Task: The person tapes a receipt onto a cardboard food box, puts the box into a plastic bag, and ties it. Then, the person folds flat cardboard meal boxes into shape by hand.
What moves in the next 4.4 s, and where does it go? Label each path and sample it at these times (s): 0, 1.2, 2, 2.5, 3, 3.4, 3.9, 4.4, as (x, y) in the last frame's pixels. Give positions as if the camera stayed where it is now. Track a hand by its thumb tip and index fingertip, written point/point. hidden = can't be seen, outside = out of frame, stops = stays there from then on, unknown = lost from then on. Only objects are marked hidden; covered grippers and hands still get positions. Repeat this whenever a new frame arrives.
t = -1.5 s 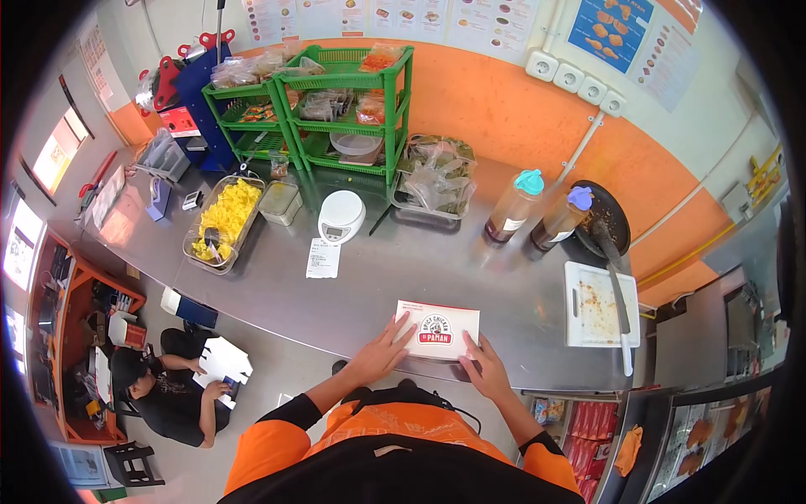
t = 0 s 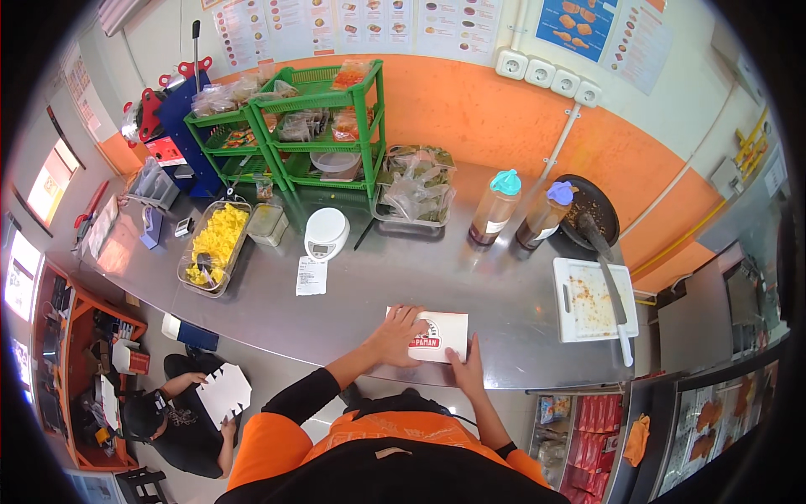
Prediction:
white and red cardboard food box: (431, 336) (413, 331) (209, 498) outside (117, 489) (97, 440) (85, 376) (93, 309)
white paper receipt: (311, 276) (298, 268) outside outside outside (99, 468) (89, 395) (95, 302)
left hand: (418, 356)/(422, 326) (297, 263)/(283, 254) outside outside outside (101, 472)/(95, 464) (89, 396)/(86, 386) (97, 303)/(96, 293)
right hand: (450, 348)/(472, 332) (451, 339)/(441, 339) (211, 484)/(217, 481) (161, 503)/(167, 503) (122, 484)/(127, 482) (105, 442)/(111, 438) (93, 385)/(99, 381) (101, 325)/(108, 322)

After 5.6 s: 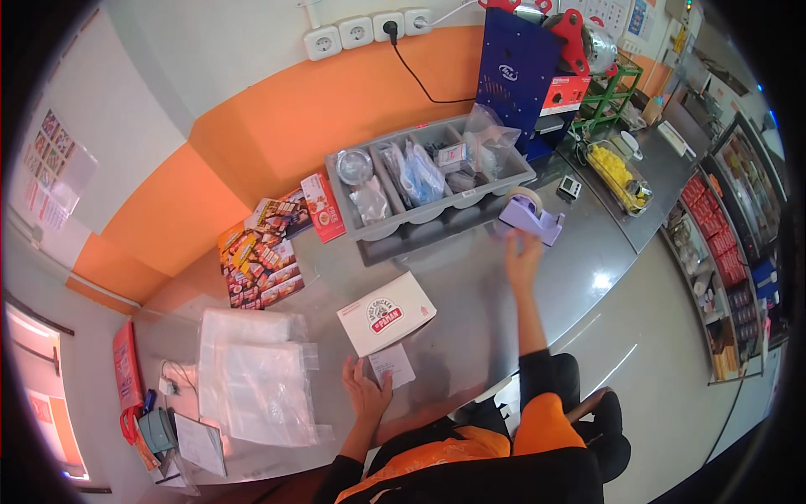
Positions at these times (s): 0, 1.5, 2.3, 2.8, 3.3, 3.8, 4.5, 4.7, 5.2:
left hand: (388, 372)/(359, 356) (396, 363)/(377, 344) (409, 336)/(407, 324) (406, 333)/(406, 323) (402, 333)/(399, 326) stops
right hand: (508, 233)/(518, 227) (533, 256)/(529, 259) (430, 306)/(448, 297) (437, 306)/(451, 302) (421, 311)/(417, 314) (404, 326)/(404, 332) stops

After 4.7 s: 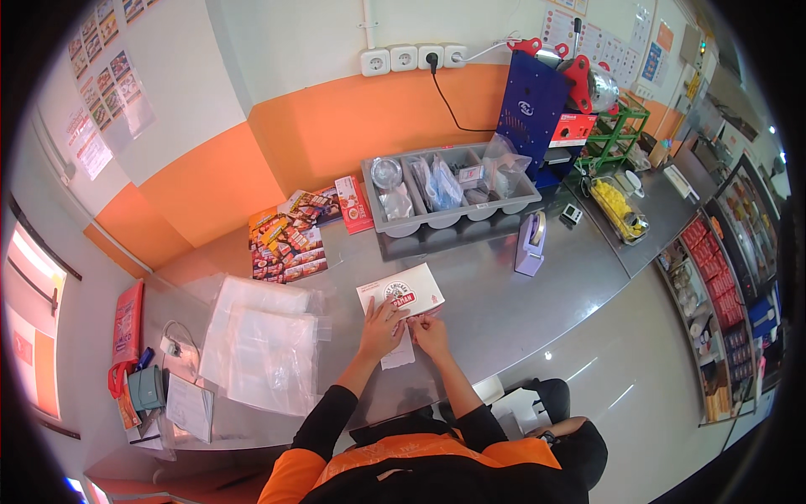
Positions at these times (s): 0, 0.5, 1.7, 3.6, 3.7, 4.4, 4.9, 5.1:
white paper receipt: (399, 352) (399, 352) (399, 352) (411, 294) stops
left hand: (402, 320)/(406, 312) (403, 319)/(406, 312) (404, 331)/(399, 314) (420, 298)/(399, 271) (421, 298)/(399, 271) (413, 291)/(401, 275) (408, 295)/(405, 276) (407, 296)/(405, 276)
right hand: (410, 316)/(411, 324) (412, 318)/(411, 324) (401, 342)/(415, 340) (526, 262)/(524, 268) (525, 263)/(523, 269) (413, 259)/(413, 261) (421, 253)/(421, 254) (411, 248)/(409, 248)

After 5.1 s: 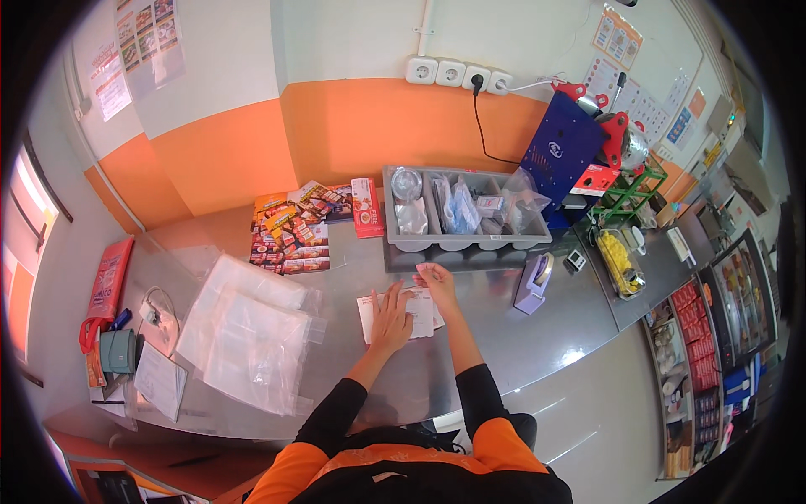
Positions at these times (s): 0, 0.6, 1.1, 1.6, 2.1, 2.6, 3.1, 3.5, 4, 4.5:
pack of clear plastic bags: (256, 349) (256, 349) (256, 349) (256, 349) (256, 349) (256, 349) (256, 349) (256, 349) (251, 346) (238, 344)
left hand: (407, 312)/(410, 292) (412, 308)/(409, 291) (414, 310)/(412, 290) (414, 311)/(421, 290) (407, 313)/(414, 294) (417, 322)/(413, 312) (419, 321)/(417, 308) (412, 336)/(416, 317) (277, 384)/(279, 367) (204, 317)/(207, 293)
right hand: (420, 266)/(417, 265) (414, 279)/(416, 280) (426, 275)/(437, 270) (545, 290)/(547, 295) (528, 300)/(524, 304) (464, 301)/(461, 301) (429, 311)/(429, 302) (438, 318)/(455, 294) (318, 372)/(306, 360) (280, 335)/(277, 332)

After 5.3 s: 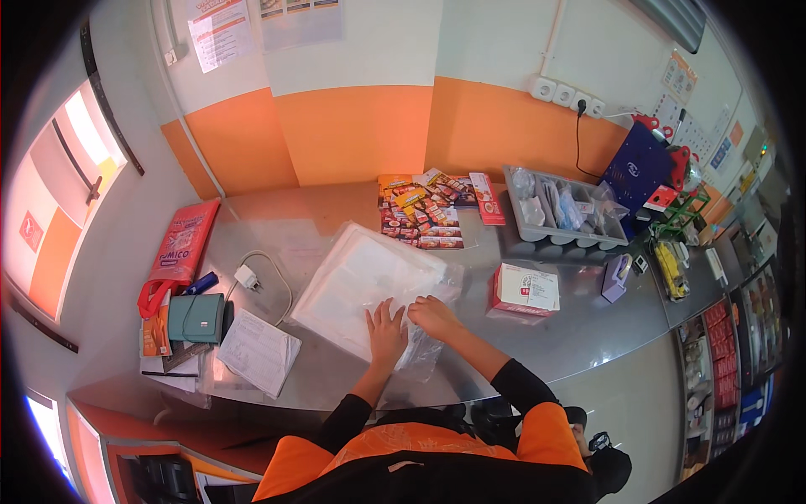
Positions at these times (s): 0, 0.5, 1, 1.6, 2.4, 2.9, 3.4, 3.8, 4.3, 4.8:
clear plastic bag: (411, 312) (433, 326) (469, 350) (486, 328) (467, 345) (463, 352) (466, 347) (467, 353) (472, 355) (486, 361)
left hand: (403, 325)/(402, 306) (401, 330)/(408, 311) (426, 325)/(464, 330) (427, 325)/(400, 305) (405, 314)/(429, 315) (395, 336)/(391, 334) (412, 333)/(400, 331) (411, 334)/(410, 334) (411, 341)/(410, 341) (428, 360)/(421, 361)
right hand: (415, 320)/(415, 319) (440, 343)/(442, 341) (512, 326)/(502, 316) (534, 342)/(524, 341) (526, 349)/(512, 335) (525, 370)/(518, 373) (533, 354)/(543, 351) (461, 363)/(466, 359) (455, 360)/(457, 359) (446, 359)/(443, 359)

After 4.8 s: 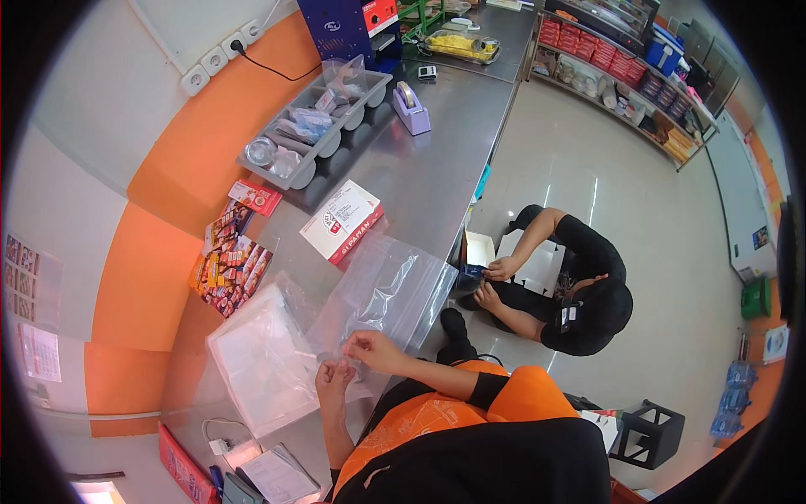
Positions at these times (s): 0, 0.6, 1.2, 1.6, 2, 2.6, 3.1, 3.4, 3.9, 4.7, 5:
clear plastic bag: (378, 306) (356, 344) (363, 347) (346, 351) (338, 330) (335, 371) (372, 332) (352, 367) (358, 358) (349, 347) (353, 348)
left hand: (340, 360)/(339, 367) (306, 362)/(313, 364) (359, 364)/(353, 350) (284, 355)/(286, 348) (328, 351)/(321, 342) (288, 351)/(297, 347) (360, 360)/(352, 347) (355, 382)/(355, 370) (350, 374)/(351, 362) (314, 353)/(310, 359) (320, 359)/(311, 362)
right hand: (347, 347)/(346, 349) (375, 337)/(367, 333) (365, 347)/(357, 337) (367, 370)/(352, 360) (371, 333)/(372, 324) (372, 360)/(373, 350) (391, 312)/(385, 307) (371, 359)/(362, 343) (380, 350)/(373, 333) (388, 339)/(370, 326) (395, 347)/(379, 339)

